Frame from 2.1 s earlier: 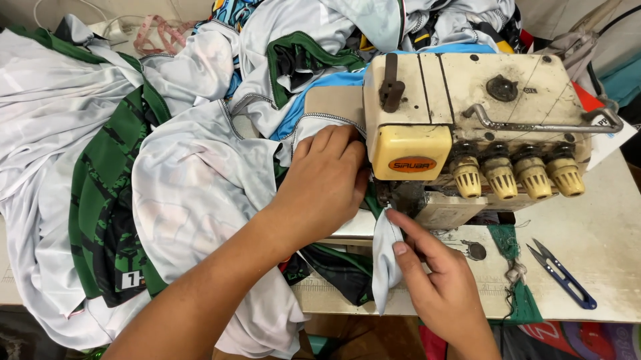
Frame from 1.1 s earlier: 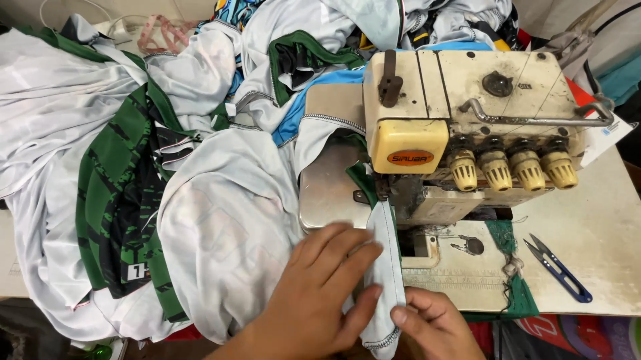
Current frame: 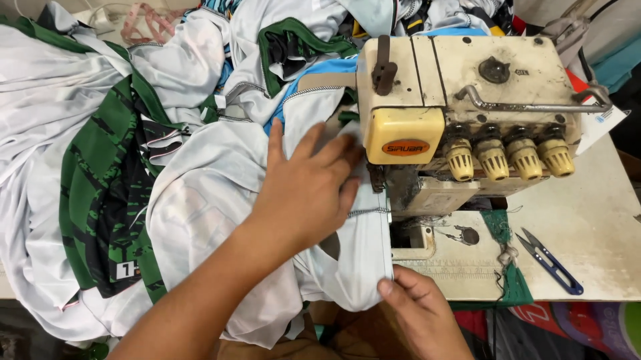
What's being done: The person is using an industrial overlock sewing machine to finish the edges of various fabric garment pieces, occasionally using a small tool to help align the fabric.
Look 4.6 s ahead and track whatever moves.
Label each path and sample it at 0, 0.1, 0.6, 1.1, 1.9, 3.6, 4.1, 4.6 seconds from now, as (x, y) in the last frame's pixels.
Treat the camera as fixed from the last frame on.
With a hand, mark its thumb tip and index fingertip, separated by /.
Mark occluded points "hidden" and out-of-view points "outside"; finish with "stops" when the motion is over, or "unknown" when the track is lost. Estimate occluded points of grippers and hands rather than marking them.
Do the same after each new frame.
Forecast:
white and green jersey with size label: (220, 210) (222, 212) (222, 206) (227, 208) (232, 206) hidden (225, 190) (218, 189)
left hand: (357, 185)/(357, 159) (357, 189)/(355, 171) (354, 175)/(356, 158) (377, 228)/(367, 205) (367, 230)/(362, 195) unknown
right hand: (381, 288)/(364, 275) (379, 287)/(361, 276) (381, 269)/(368, 272) (379, 291)/(362, 287) (377, 285)/(361, 286) unknown

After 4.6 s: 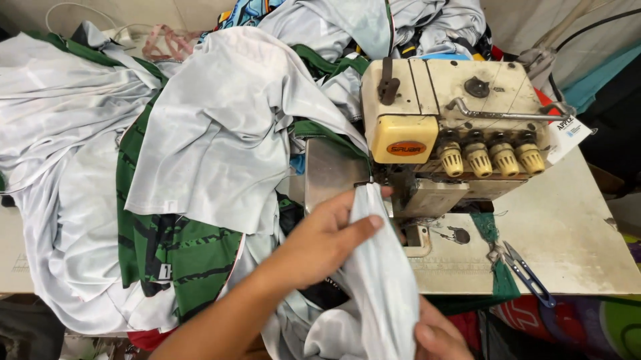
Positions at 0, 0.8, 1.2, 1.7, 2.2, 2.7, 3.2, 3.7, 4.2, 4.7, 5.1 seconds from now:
white and green jersey with size label: (245, 180) (241, 180) (237, 178) (237, 170) (243, 165) (247, 162) (243, 161) (240, 155) (235, 152) (246, 145) (241, 144)
left hand: (378, 219)/(391, 206) (316, 229)/(354, 177) (346, 186)/(346, 155) (351, 177)/(343, 171) (357, 165)/(356, 155) (360, 156)/(360, 140) (360, 155)/(356, 140) (356, 133)/(351, 125) (341, 104)/(336, 105) (339, 112)/(333, 113) (342, 113)/(335, 112)
right hand: (420, 332)/(381, 282) (354, 259)/(351, 255) (362, 262)/(365, 264) (374, 261)/(358, 218) (397, 253)/(383, 204) (395, 244)/(386, 201) (396, 260)/(395, 236) (385, 273)/(383, 275) (377, 262)/(366, 261) (525, 299)/(529, 271) (547, 293)/(527, 270)

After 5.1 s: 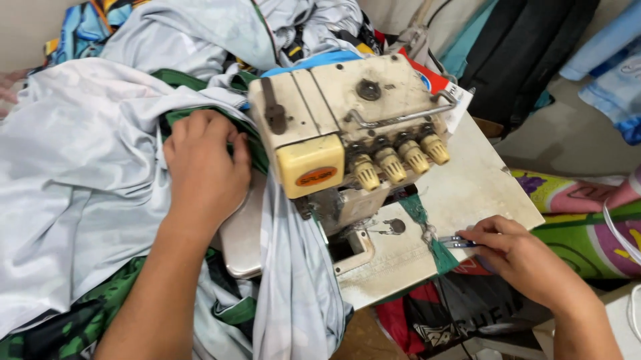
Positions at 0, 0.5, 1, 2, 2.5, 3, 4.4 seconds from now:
white and green jersey with size label: (120, 215) (123, 216) (142, 246) (162, 247) (174, 248) (191, 231) (141, 224)
blue thread snips: (456, 242) (446, 235) (436, 236) stops
left hand: (241, 141)/(232, 141) (242, 141)/(235, 142) (268, 297)/(247, 279) (274, 335)/(267, 296) outside/(312, 349) unknown
right hand: (479, 252)/(459, 237) (455, 247)/(439, 233) (350, 294)/(336, 262) (324, 273)/(307, 267) (338, 292)/(326, 273) (353, 304)/(348, 285) (341, 331)/(330, 311)

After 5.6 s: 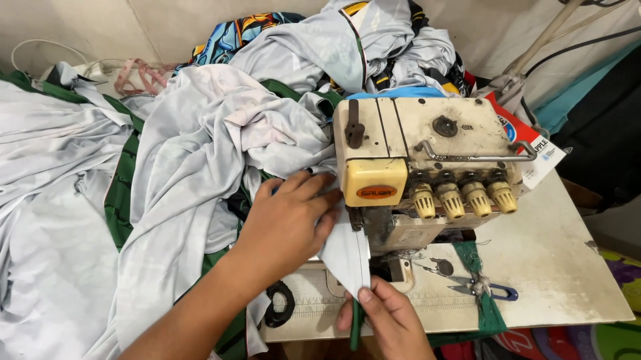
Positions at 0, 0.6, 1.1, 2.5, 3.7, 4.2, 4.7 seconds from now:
white and green jersey with size label: (215, 170) (205, 161) (194, 144) (247, 132) stops
white and green jersey: (55, 210) (55, 210) (55, 210) (139, 243) (170, 170) (187, 204) (176, 219)
left hand: (333, 212)/(338, 197) (305, 126)/(311, 122) (233, 106)/(232, 63) (70, 146)/(91, 141) (95, 193)/(104, 169) (40, 178)/(56, 162) outside/(95, 285)
right hand: (362, 289)/(343, 298) (369, 265)/(359, 279) (355, 276)/(349, 295) (204, 295)/(220, 229) unknown

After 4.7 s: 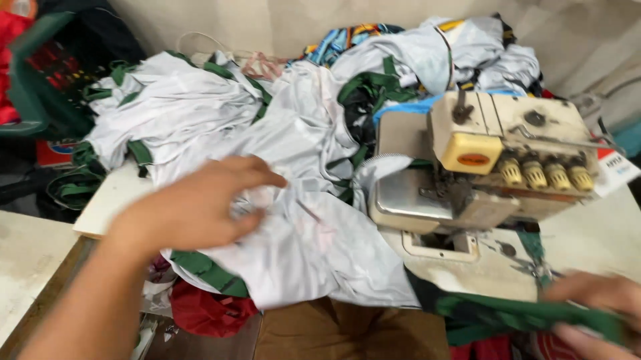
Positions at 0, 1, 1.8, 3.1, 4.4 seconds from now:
white and green jersey: (293, 174) (273, 196) (271, 203) (263, 193) (265, 188)
left hand: (262, 216)/(286, 185) (367, 259)/(374, 255) (332, 304)/(329, 293) (406, 205)/(394, 208) (429, 168)/(426, 163)

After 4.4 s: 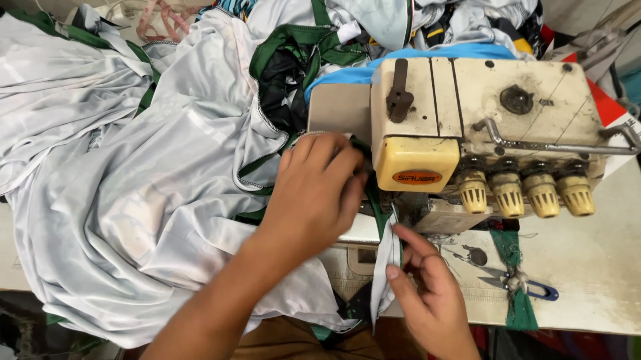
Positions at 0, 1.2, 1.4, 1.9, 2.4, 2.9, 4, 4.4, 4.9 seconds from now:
white and green jersey: (165, 205) (164, 199) (167, 197) (171, 200) (167, 204) (163, 209) (171, 208) (180, 210) (193, 211)
left hand: (358, 183)/(354, 174) (382, 248)/(387, 222) (380, 245)/(388, 219) (376, 244)/(383, 221) (348, 222)/(360, 205) (366, 234)/(369, 209) (368, 230)/(376, 208) (351, 181)/(358, 170) (341, 97)/(344, 98)
right hand: (391, 270)/(396, 232) (382, 290)/(370, 286) (383, 294)/(369, 287) (378, 317)/(369, 300) (371, 330)/(362, 304) (380, 330)/(365, 318) (383, 327)/(366, 320) (384, 323)/(368, 322) (380, 296)/(368, 301)

